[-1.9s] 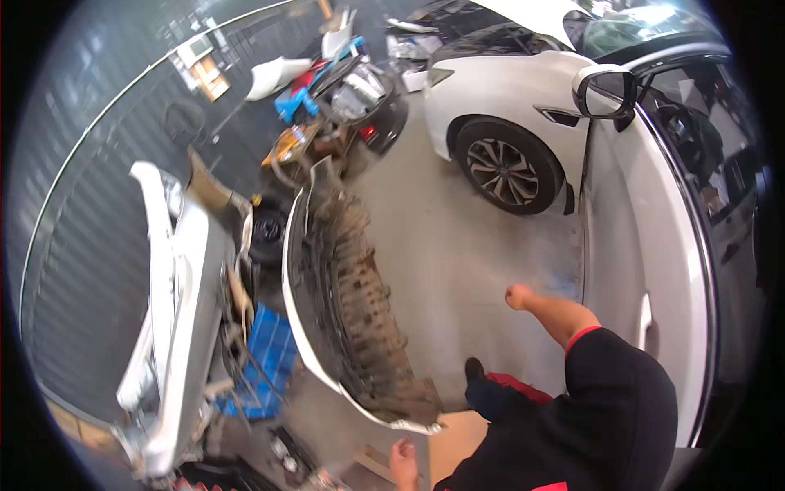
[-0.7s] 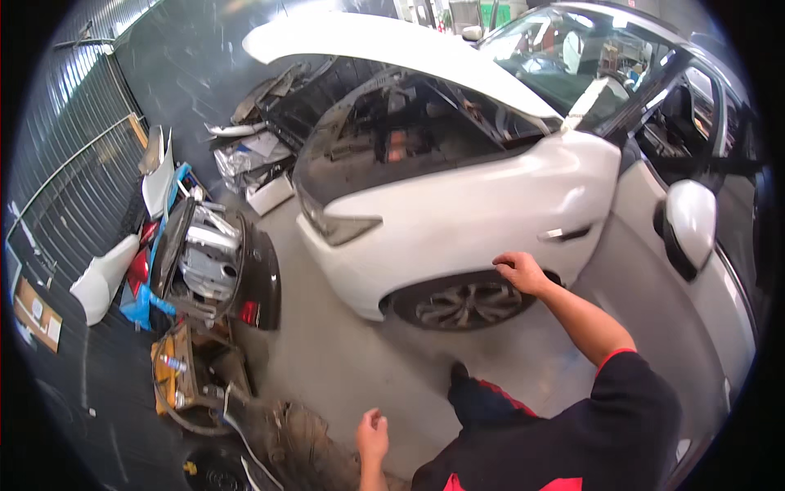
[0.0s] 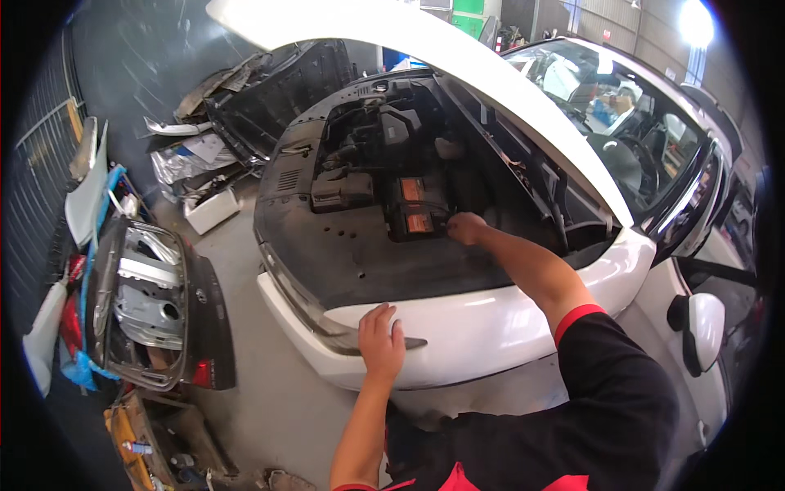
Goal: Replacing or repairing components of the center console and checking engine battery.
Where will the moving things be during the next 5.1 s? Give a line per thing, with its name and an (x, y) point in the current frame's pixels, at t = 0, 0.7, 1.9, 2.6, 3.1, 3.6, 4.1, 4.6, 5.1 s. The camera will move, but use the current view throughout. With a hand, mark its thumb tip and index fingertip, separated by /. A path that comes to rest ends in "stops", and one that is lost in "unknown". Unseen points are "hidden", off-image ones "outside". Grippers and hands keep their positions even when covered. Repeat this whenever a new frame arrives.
battery cable terminal clamp: (444, 230) (447, 249) (444, 231) (443, 238) (434, 235) hidden hidden hidden hidden
left hand: (397, 327)/(393, 313) (405, 319)/(406, 312) (403, 322)/(403, 316) (400, 323)/(400, 317) (398, 315)/(400, 308) (492, 444)/(498, 438) (542, 315)/(546, 300) (415, 225)/(413, 218) (423, 210)/(422, 202)
right hand: (447, 230)/(449, 228) (452, 251)/(462, 244) (464, 234)/(443, 218) (467, 239)/(442, 224) (459, 241)/(436, 227) (523, 419)/(524, 405) unknown

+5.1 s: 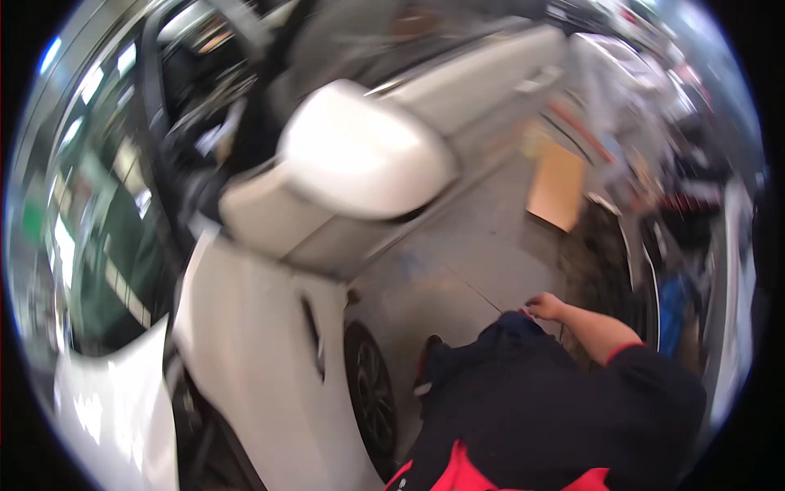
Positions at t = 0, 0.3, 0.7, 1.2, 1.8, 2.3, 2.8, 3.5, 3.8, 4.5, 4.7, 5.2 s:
left hand: (217, 471)/(210, 469) (282, 381)/(267, 380) (528, 234)/(523, 231) (519, 191)/(513, 196) (543, 170)/(538, 177) (529, 110)/(525, 117) (480, 82)/(476, 89) (383, 103)/(379, 111) (314, 115)/(308, 123) (202, 136)/(193, 140) (164, 137)/(155, 139) (129, 154)/(114, 156)
right hand: (532, 309)/(528, 304) (558, 311)/(554, 309) (586, 248)/(582, 248) (567, 142)/(562, 143) (575, 116)/(574, 116) (521, 88)/(518, 91) (464, 74)/(463, 77) (371, 96)/(370, 102) (340, 110)/(339, 116) (284, 123)/(283, 126) (286, 122)/(285, 125) (258, 123)/(257, 126)

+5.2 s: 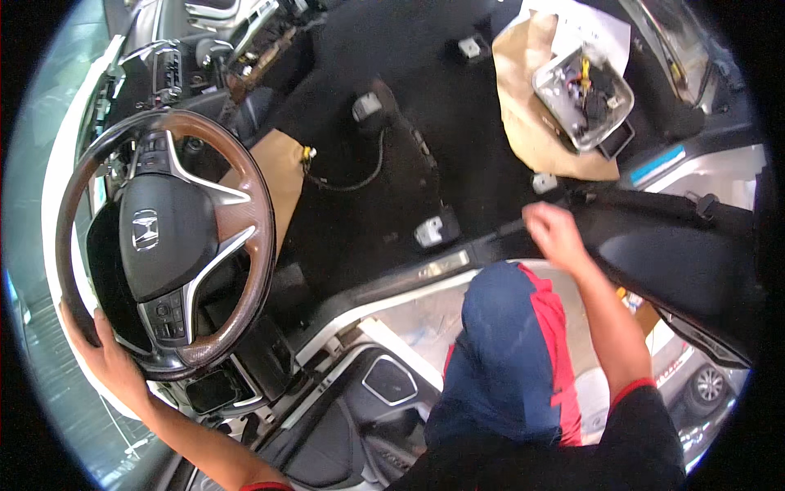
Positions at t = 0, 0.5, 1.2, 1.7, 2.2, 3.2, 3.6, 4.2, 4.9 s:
brown and black steering wheel: (166, 239) (175, 263) (186, 270) (167, 268) (169, 278) (195, 312) (198, 306) (213, 332) (217, 354)
left hand: (92, 312)/(66, 299) (81, 282)/(81, 275) (99, 295)/(98, 308) (84, 278)/(84, 285) (86, 284)/(86, 280) (92, 302)/(94, 305) (89, 280)/(93, 285) (90, 309)/(94, 307) (94, 316)/(93, 311)
right hand: (532, 222)/(527, 215) (323, 81)/(319, 81) (219, 167)/(213, 165) (219, 192)/(210, 168) (226, 193)/(210, 173) (237, 188)/(220, 172) (230, 187)/(217, 167) (230, 187)/(218, 168) (234, 187)/(223, 172)

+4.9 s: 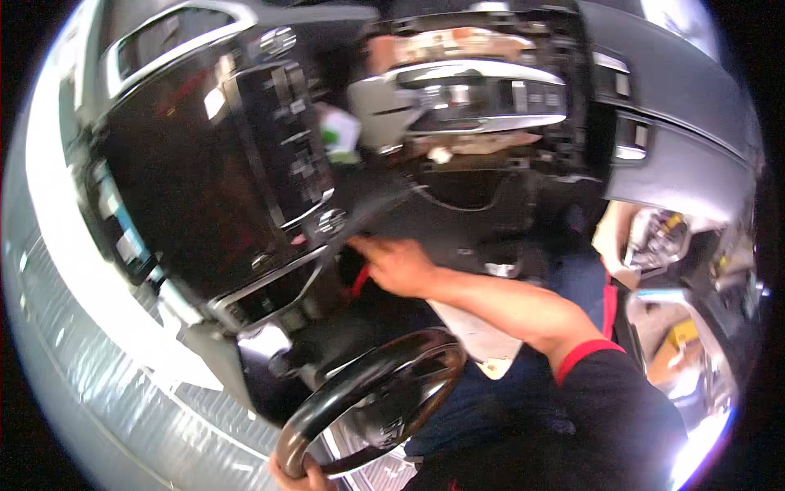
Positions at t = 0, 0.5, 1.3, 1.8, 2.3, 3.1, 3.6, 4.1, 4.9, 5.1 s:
left hand: (306, 456)/(284, 443) (320, 451)/(293, 445) (321, 452)/(290, 446) (321, 448)/(290, 444) (317, 442)/(280, 437) (421, 412)/(415, 413) (433, 411)/(428, 413) (434, 412)/(434, 414) (417, 389)/(412, 384) (394, 372)/(384, 365)
right hand: (378, 263)/(358, 234) (385, 256)/(366, 229) (381, 257)/(370, 237) (392, 252)/(372, 224) (389, 351)/(354, 325) unknown

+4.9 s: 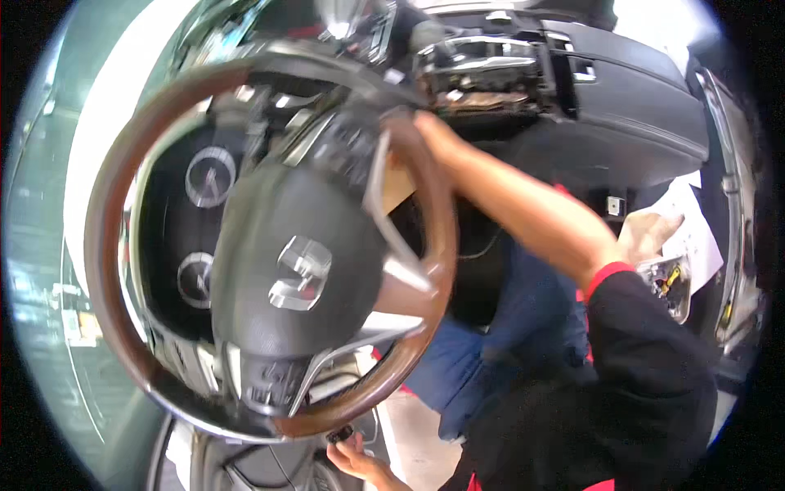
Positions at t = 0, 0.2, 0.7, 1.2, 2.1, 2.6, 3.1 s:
left hand: (337, 452)/(331, 447) (315, 400)/(304, 391) (305, 393)/(283, 381) (328, 376)/(305, 366) (385, 352)/(366, 352) (377, 342)/(360, 343) (360, 352)/(345, 355)
right hand: (391, 115)/(381, 119) (372, 168)/(365, 151) (345, 179)/(336, 138) (366, 162)/(345, 128) (359, 153)/(341, 140) (356, 159)/(335, 144) (369, 170)/(342, 148)

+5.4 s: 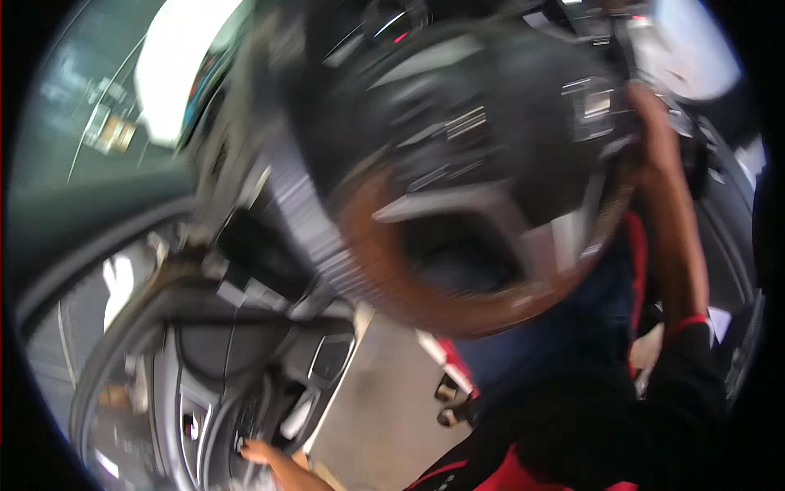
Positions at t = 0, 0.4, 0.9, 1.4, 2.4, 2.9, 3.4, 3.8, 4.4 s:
brown and black steering wheel: (466, 147) (460, 107) (382, 158) (360, 153) (513, 104) stops
gear shift lever: (635, 57) (635, 57) (635, 57) (612, 58) (621, 64) (621, 64) (621, 64) (625, 67) (685, 63)
left hand: (257, 431)/(251, 432) (273, 393)/(222, 369) (159, 21)/(191, 74) (136, 88)/(192, 148) (738, 211)/(747, 201) (729, 205)/(734, 189) (724, 192)/(730, 180) (658, 178)/(661, 165) (650, 195)/(650, 183)
right hand: (644, 91)/(632, 89) (617, 123)/(604, 92) (666, 102)/(658, 86) (616, 71)/(604, 52) unknown

